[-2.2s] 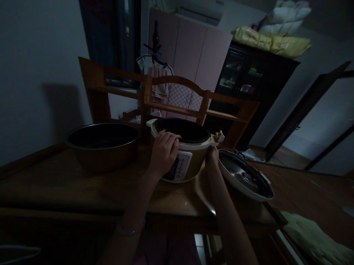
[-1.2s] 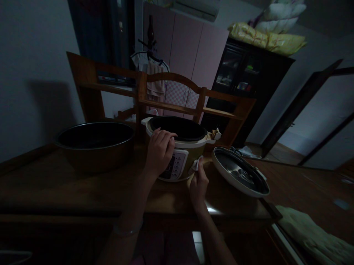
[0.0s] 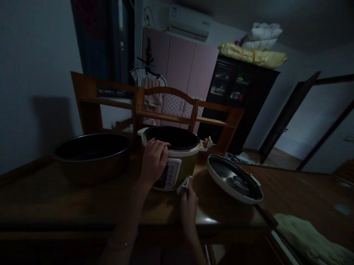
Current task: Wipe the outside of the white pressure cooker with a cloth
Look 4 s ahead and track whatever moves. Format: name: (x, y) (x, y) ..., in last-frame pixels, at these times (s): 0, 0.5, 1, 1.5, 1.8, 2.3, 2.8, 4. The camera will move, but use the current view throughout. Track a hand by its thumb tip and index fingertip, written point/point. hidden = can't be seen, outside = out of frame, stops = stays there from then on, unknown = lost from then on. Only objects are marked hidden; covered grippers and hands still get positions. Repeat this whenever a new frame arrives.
small white cloth: (184, 185) (171, 189) (176, 190) (182, 192) (187, 191) (171, 189) (173, 190) (177, 189)
right hand: (185, 191)/(186, 178) (164, 206)/(176, 185) unknown

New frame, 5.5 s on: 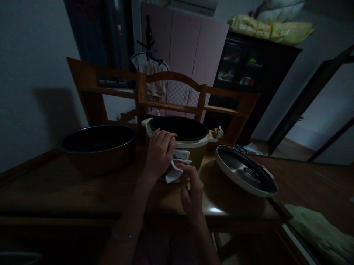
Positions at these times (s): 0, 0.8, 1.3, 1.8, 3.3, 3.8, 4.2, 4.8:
small white cloth: (175, 169) (175, 176) (175, 179) (175, 180) (176, 183) (176, 184) stops
left hand: (174, 140)/(179, 138) (174, 140)/(179, 138) (174, 140)/(179, 138) (182, 161)/(179, 136) (179, 162)/(179, 135) unknown
right hand: (184, 176)/(178, 169) (184, 181)/(179, 174) (182, 183)/(178, 178) (181, 184)/(178, 181) (180, 188)/(177, 186) stops

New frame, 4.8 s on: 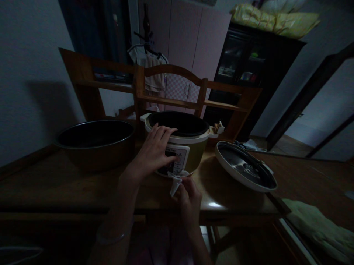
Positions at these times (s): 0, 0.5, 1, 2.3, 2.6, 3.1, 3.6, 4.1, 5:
small white cloth: (177, 181) (177, 181) (177, 182) (182, 155) (182, 156) (181, 160) (181, 161) (182, 163) (181, 169)
left hand: (178, 157)/(179, 131) (178, 155)/(180, 131) (178, 155)/(179, 131) (178, 154)/(179, 131) (177, 154)/(179, 131) (173, 153)/(180, 130) (171, 152)/(179, 131) (173, 152)/(180, 131) (175, 154)/(179, 131)
right hand: (182, 183)/(178, 182) (181, 183)/(178, 183) (181, 184)/(177, 183) (188, 165)/(184, 157) (187, 164)/(183, 158) (186, 168)/(183, 163) (185, 168)/(182, 165) (185, 170)/(182, 168) (184, 175)/(182, 172)

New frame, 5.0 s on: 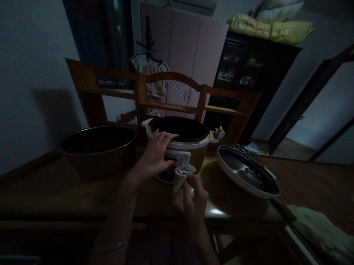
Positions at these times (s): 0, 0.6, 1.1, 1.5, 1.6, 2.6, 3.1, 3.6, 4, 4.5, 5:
small white cloth: (182, 174) (182, 176) (181, 177) (181, 177) (181, 177) (181, 180) (196, 185) (185, 160) (184, 167) (183, 171) (182, 174)
left hand: (176, 160)/(180, 137) (176, 159)/(180, 136) (176, 159)/(180, 137) (177, 159)/(180, 137) (177, 159)/(181, 137) (169, 133)/(172, 132) (169, 133)/(172, 131) (170, 133)/(172, 131) (170, 132)/(170, 131) stops
right hand: (185, 181)/(183, 178) (185, 182)/(182, 179) (184, 184)/(182, 180) (184, 185)/(181, 181) (184, 186)/(181, 182) (183, 188)/(180, 185) (201, 188)/(199, 187) (190, 171)/(187, 166) (188, 177)/(185, 172) (186, 181)/(182, 178) (185, 185)/(181, 182)

